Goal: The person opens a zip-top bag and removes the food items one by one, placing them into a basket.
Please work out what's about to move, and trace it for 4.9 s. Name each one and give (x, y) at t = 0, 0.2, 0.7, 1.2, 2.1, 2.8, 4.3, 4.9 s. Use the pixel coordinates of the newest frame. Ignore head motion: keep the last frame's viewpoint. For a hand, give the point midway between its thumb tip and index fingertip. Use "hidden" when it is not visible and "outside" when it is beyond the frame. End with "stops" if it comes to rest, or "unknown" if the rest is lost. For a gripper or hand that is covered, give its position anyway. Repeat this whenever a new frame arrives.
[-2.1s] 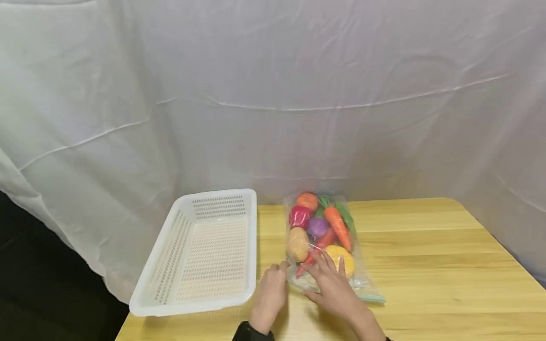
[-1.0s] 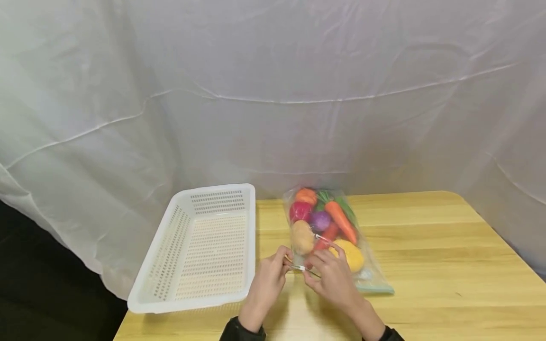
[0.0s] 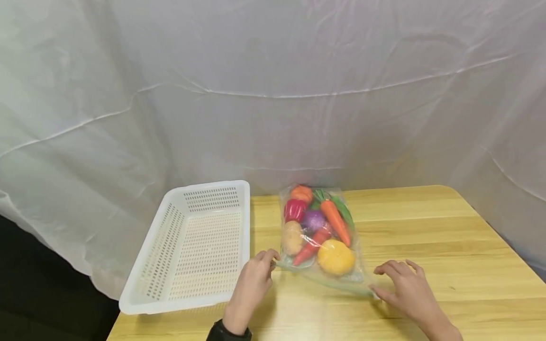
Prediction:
yellow toy pumpkin: (336, 258) (336, 258) (336, 258) (334, 260) (331, 269) (309, 308) (223, 266) (225, 268)
left hand: (271, 263) (272, 266) (304, 286) (338, 266) (336, 279) (317, 322) (229, 269) (231, 272)
right hand: (370, 282) (352, 291) (351, 273) (346, 266) stops

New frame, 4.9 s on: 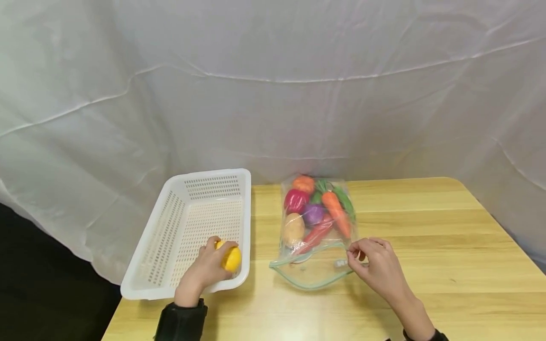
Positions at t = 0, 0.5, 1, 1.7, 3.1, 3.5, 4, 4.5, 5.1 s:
tan toy potato: (294, 230) (294, 230) (294, 230) (291, 224) (312, 254) (314, 284) (282, 287) (224, 254) (204, 256)
left hand: (231, 261) (229, 253) (335, 298) (305, 231) (318, 248) (319, 287) (292, 295) (234, 255) (209, 254)

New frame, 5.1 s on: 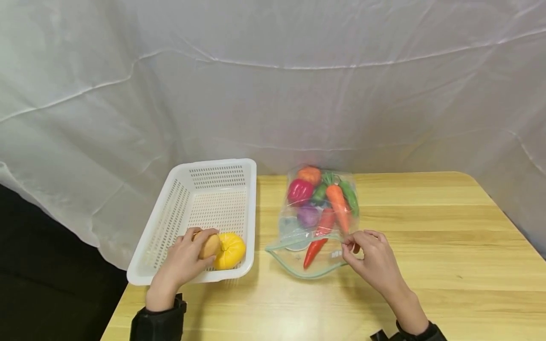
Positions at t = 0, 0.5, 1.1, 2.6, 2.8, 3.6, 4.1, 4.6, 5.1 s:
tan toy potato: (207, 246) (201, 247) (199, 247) stops
long red chili pepper: (321, 236) (321, 236) (321, 236) (321, 236) (327, 230) (323, 239) (303, 266) (277, 287) (234, 264)
left hand: (212, 245) (206, 248) (204, 249) (328, 250) (329, 246) (330, 242) (319, 260) (292, 289) (251, 266)

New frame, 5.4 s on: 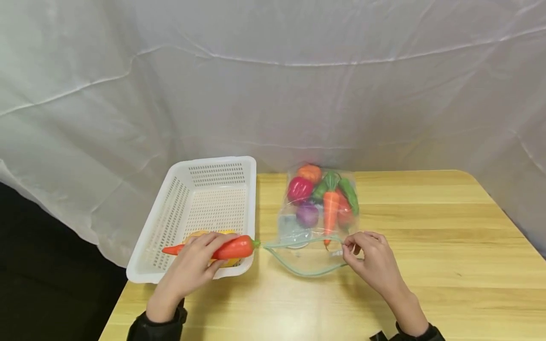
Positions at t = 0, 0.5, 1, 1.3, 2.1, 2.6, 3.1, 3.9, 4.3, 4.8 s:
long red chili pepper: (213, 248) (201, 243) (205, 235) (206, 228) (215, 216) (222, 209) stops
round purple toy vegetable: (307, 215) (307, 215) (307, 215) (307, 215) (307, 215) (307, 215) (307, 215) (305, 206) (303, 210) (308, 232)
left hand: (228, 251) (209, 244) (204, 232) (200, 225) unknown

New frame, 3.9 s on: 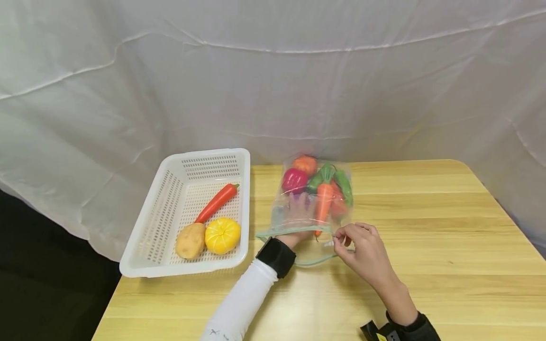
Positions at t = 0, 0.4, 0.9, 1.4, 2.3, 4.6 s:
round purple toy vegetable: (299, 199) (297, 203) (302, 225) (308, 249) (246, 253) (226, 245)
left hand: (314, 209) (312, 215) (308, 236) (313, 259) (257, 257) (204, 238)

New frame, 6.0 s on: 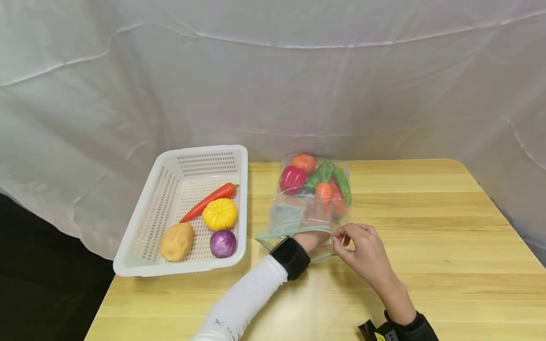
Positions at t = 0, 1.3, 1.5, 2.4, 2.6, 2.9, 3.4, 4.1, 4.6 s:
orange toy carrot with green top: (323, 198) (314, 230) (309, 248) (214, 245) (204, 243) (195, 242) (193, 241) (193, 228) (197, 225)
left hand: (328, 212) (308, 243) (308, 248) (211, 247) (200, 244) (188, 244) (185, 243) (187, 239) (189, 231)

